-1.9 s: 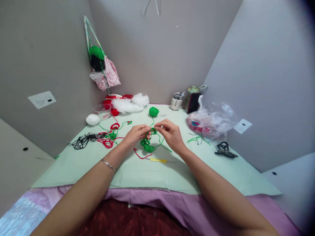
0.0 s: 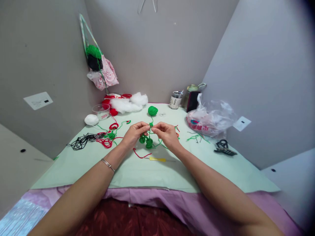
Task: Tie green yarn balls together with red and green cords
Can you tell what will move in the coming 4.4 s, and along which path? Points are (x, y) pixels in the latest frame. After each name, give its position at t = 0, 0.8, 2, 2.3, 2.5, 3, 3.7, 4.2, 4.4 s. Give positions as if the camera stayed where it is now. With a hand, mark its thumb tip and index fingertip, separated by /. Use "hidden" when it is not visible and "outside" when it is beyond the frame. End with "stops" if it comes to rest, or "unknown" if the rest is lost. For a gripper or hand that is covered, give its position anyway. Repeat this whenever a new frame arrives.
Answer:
string of green crocheted yarn balls: (148, 136) (150, 142) (149, 138) stops
thin metal sewing needle: hidden (160, 120) hidden hidden hidden (152, 126) hidden hidden hidden
left hand: (151, 126)/(148, 129) (156, 135)/(153, 137) (151, 126)/(153, 129) (149, 124)/(151, 130) (149, 124)/(151, 132) (146, 122)/(147, 126) (148, 122)/(153, 125) (150, 126)/(155, 122) (151, 127)/(156, 124)
right hand: (151, 128)/(153, 131) (160, 120)/(160, 123) (168, 115)/(170, 112) (170, 115)/(171, 113) (173, 114)/(175, 112) (155, 127)/(152, 127) (153, 130)/(153, 131) (155, 128)/(158, 131) (155, 129)/(159, 131)

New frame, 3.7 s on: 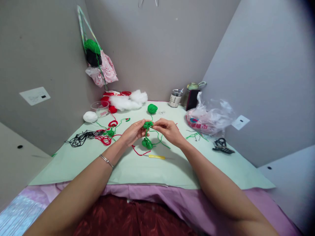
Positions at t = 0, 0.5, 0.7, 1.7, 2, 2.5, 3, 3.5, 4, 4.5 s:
string of green crocheted yarn balls: (147, 134) (149, 133) (149, 134) (151, 134) (151, 133) (152, 135) (152, 139) (152, 143) (152, 142) (148, 134)
left hand: (147, 119)/(152, 123) (150, 124)/(154, 120) (151, 125)/(155, 122) (154, 127)/(154, 123) (152, 128)/(151, 123) (153, 126)/(156, 128) (156, 129)/(156, 132) (157, 131)/(155, 133) (156, 129)/(155, 132) (150, 123)/(152, 124)
right hand: (153, 127)/(152, 129) (154, 125)/(158, 128) (154, 126)/(158, 129) (154, 126)/(156, 128) (156, 127)/(153, 124) (155, 123)/(153, 124) (155, 123)/(157, 124) (158, 120)/(160, 122) (170, 112)/(171, 114) (158, 122)/(156, 123)

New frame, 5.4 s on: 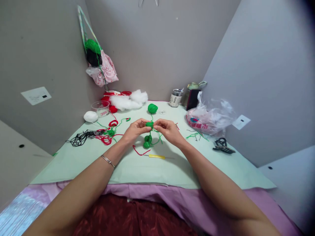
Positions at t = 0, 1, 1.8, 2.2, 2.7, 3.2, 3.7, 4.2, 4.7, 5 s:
string of green crocheted yarn balls: (148, 134) (149, 135) (149, 134) (149, 134) (148, 136) (149, 139) (153, 143) (151, 140) (150, 135) (149, 135)
thin metal sewing needle: hidden hidden hidden hidden (148, 128) (153, 124) (158, 121) (156, 122) (154, 123) (154, 124)
left hand: (152, 128)/(150, 124) (154, 129)/(151, 125) (154, 129)/(152, 125) (154, 128)/(151, 125) (152, 126)/(153, 123) (156, 131)/(157, 128) (160, 137)/(160, 139) (156, 130)/(158, 126) (150, 126)/(152, 120) (150, 126)/(152, 120)
right hand: (154, 127)/(154, 129) (152, 127)/(154, 129) (156, 128)/(155, 128) (154, 128)/(154, 128) (151, 129)/(154, 128) (154, 126)/(154, 126) (160, 119)/(163, 122) (163, 116)/(163, 116) (157, 124)/(154, 125) (158, 127)/(154, 128)

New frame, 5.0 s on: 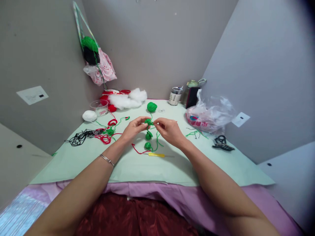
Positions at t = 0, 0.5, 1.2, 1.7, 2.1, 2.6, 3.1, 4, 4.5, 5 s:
string of green crocheted yarn balls: (149, 134) (148, 135) (147, 135) (148, 137) (148, 138) (149, 140) (149, 140) stops
red-orange thread snips: (175, 126) (175, 126) (175, 126) (175, 126) (175, 126) (175, 126) (175, 126) (175, 126) (166, 124) (159, 121)
thin metal sewing needle: (153, 123) hidden hidden hidden hidden (160, 118) hidden hidden hidden hidden
left hand: (149, 125)/(151, 119) (151, 129)/(151, 122) (152, 129)/(151, 123) (153, 130)/(153, 125) (154, 132)/(152, 129) (155, 130)/(157, 132) (154, 129)/(156, 129) (152, 127)/(155, 129) (151, 126)/(152, 121) (149, 126)/(149, 116)
right hand: (157, 125)/(153, 127) (154, 126)/(153, 128) (151, 125)/(153, 127) (154, 132)/(149, 123) (153, 126)/(152, 127) (158, 118)/(163, 122) (160, 119)/(161, 119) (167, 116)/(169, 118) (169, 125)/(169, 126) (162, 120)/(160, 125)

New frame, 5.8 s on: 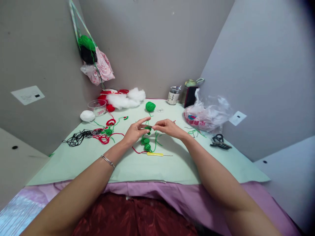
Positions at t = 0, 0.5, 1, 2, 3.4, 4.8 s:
red-orange thread snips: (152, 127) (157, 120) (162, 122) (175, 123) stops
thin metal sewing needle: hidden hidden hidden (154, 118) (149, 122) (150, 122)
left hand: (151, 131)/(152, 118) (150, 130)/(150, 118) (146, 127)/(147, 120) (121, 119)/(121, 120) (141, 115)/(145, 123) (149, 124)/(151, 130)
right hand: (154, 127)/(157, 132) (159, 121)/(161, 126) (161, 128)/(159, 130) (156, 122)/(154, 123) (151, 123)/(151, 128) (154, 119)/(154, 121)

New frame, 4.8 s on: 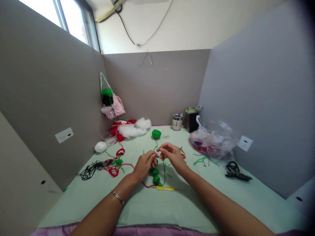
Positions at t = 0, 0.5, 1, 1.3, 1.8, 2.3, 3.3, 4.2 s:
left hand: (156, 154)/(159, 160) (155, 153)/(159, 148) (157, 155)/(160, 161) (156, 153)/(159, 158) (156, 156)/(160, 151) (158, 158)/(161, 150) (153, 151)/(157, 150) (154, 154)/(159, 148)
right hand: (160, 149)/(161, 150) (156, 152)/(156, 157) (159, 149)/(160, 151) (160, 147)/(162, 150) (155, 155)/(156, 156) (156, 154)/(157, 157) (161, 147)/(161, 148) (157, 154)/(154, 155)

